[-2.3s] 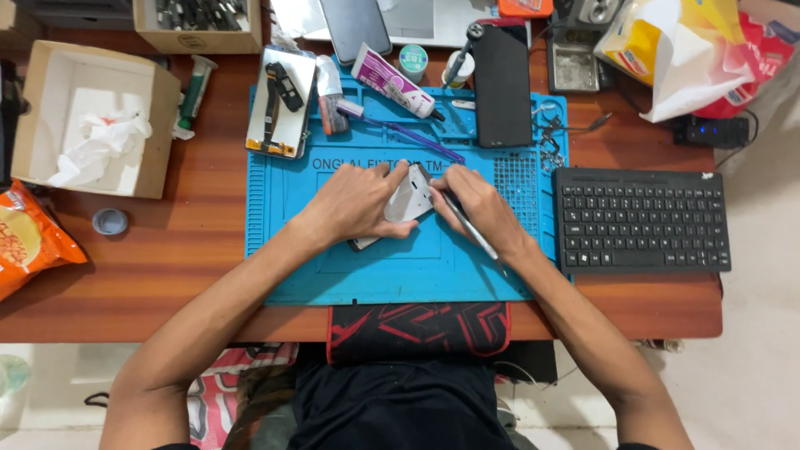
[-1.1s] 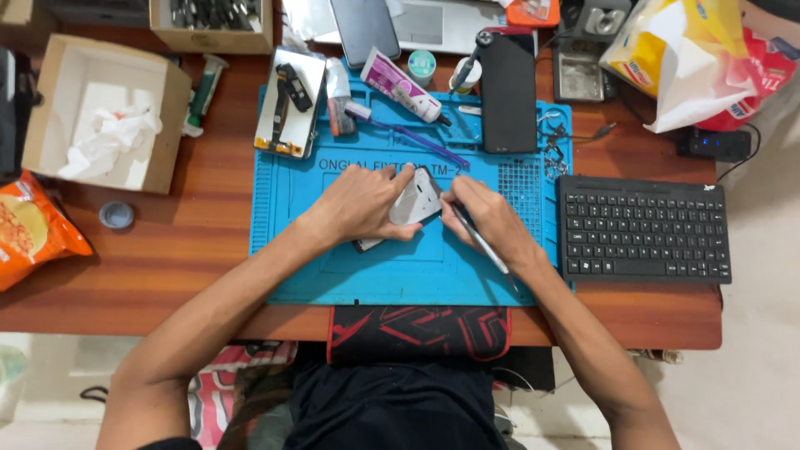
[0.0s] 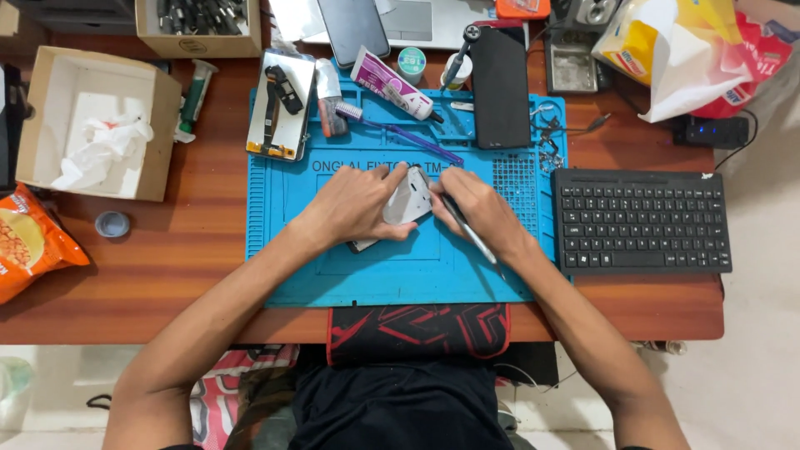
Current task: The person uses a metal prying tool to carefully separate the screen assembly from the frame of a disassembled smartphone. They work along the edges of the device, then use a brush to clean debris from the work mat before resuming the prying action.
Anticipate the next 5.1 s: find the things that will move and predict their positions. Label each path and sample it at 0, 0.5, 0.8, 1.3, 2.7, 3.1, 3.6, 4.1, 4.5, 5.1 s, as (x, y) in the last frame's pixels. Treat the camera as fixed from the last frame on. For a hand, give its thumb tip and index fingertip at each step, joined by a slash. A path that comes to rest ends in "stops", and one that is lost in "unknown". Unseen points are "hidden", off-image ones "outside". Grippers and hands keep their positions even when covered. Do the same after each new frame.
silver smartphone frame: (400, 205) (399, 204) (400, 207) (406, 209) (413, 216) (416, 209) (413, 195) (413, 196) (420, 199) (422, 208)
metal prying tool: (468, 229) (468, 222) (464, 224) (474, 206) (469, 209) (482, 198) (494, 191) (486, 202) stops
left hand: (413, 229)/(403, 170) (413, 230)/(404, 172) (415, 229)/(404, 172) (413, 236)/(416, 173) (420, 245)/(434, 181) (425, 241)/(430, 172) (424, 223)/(429, 153) (425, 226)/(431, 155) (430, 224)/(440, 161) (435, 234)/(440, 166)
right hand: (430, 195)/(437, 198) (428, 193)/(436, 192) (422, 198)/(428, 198) (438, 177)/(440, 155) (437, 177)/(443, 181) (459, 161)/(458, 176) (467, 149)/(465, 163) (450, 165)/(448, 163) (452, 170)/(453, 180) (457, 175)/(458, 183)

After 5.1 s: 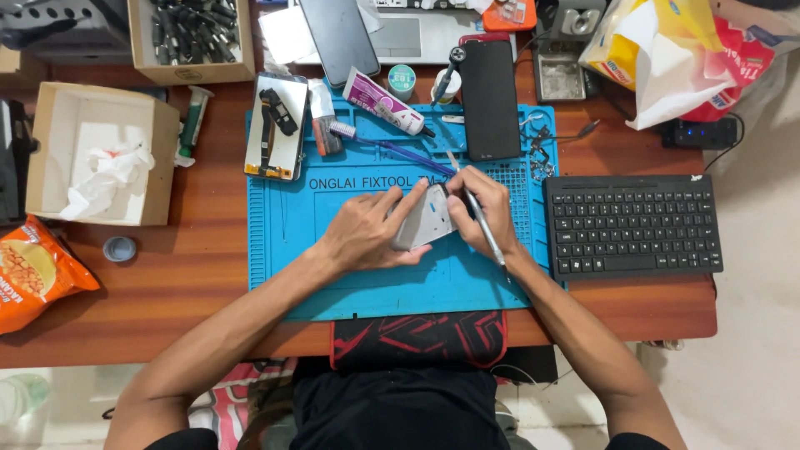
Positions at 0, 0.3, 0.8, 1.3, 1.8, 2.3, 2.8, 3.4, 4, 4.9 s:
silver smartphone frame: (414, 225) (413, 229) (409, 217) (411, 219) (410, 214) (397, 201) stops
metal prying tool: (480, 217) (479, 220) (482, 220) (490, 222) (487, 227) (483, 240) (477, 252) (492, 254) (467, 244) (463, 242)
left hand: (428, 250)/(430, 183) (423, 251)/(432, 188) (421, 244)/(429, 177) (421, 243)/(426, 183) (421, 235)/(421, 178) (414, 214)/(400, 163) (412, 213)/(396, 160) (413, 212)/(393, 161) (410, 214)/(387, 165) (410, 220)/(388, 170)
right hand: (447, 192)/(449, 198) (446, 196)/(448, 200) (450, 192)/(452, 196) (464, 194)/(454, 202) (457, 200)/(451, 204) (455, 208)/(456, 199) (452, 226)/(458, 220) (463, 229)/(462, 224) (435, 218)/(438, 209) (431, 210)/(434, 210)

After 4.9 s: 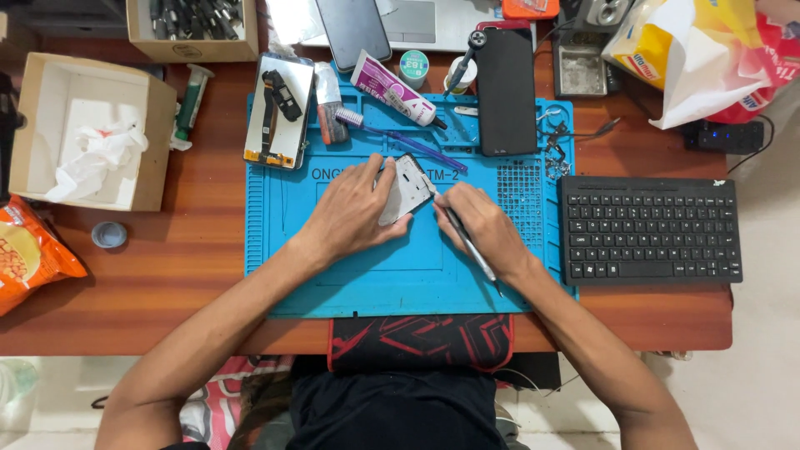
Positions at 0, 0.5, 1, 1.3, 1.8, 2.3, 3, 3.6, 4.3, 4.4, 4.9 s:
metal prying tool: (468, 243) (470, 243) (469, 240) (468, 240) (474, 248) (468, 232) (471, 243) (470, 239) (470, 238) (471, 241) (464, 226)
right hand: (435, 208)/(439, 209) (437, 211)/(446, 215) (435, 206)/(443, 210) (435, 206)/(442, 211) (439, 214)/(450, 220) (434, 198)/(442, 205) (433, 207)/(445, 212) (434, 202)/(444, 207) (435, 205)/(445, 209) (434, 207)/(446, 212) (427, 191)/(435, 196)

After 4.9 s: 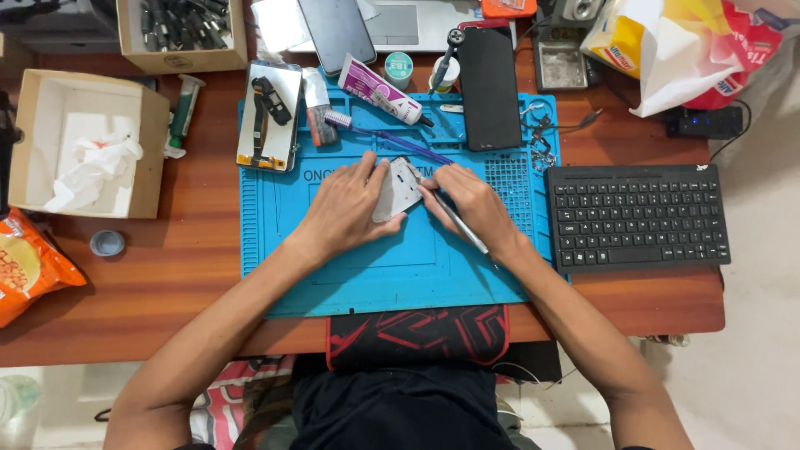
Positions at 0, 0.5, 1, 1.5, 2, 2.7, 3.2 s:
metal prying tool: (456, 220) (463, 227) (464, 229) (467, 238) (465, 233) (454, 219) (469, 198)
left hand: (404, 218)/(386, 167) (403, 217)/(386, 165) (402, 219)/(386, 166) (401, 220)/(386, 164) (404, 219)/(387, 163) (405, 219)/(387, 165) (413, 217)/(405, 161)
right hand: (419, 187)/(427, 192) (424, 197)/(435, 200) (430, 200)/(434, 202) (435, 207)/(439, 212) (434, 204)/(438, 210) (425, 189)/(423, 190) (433, 182)/(432, 174)

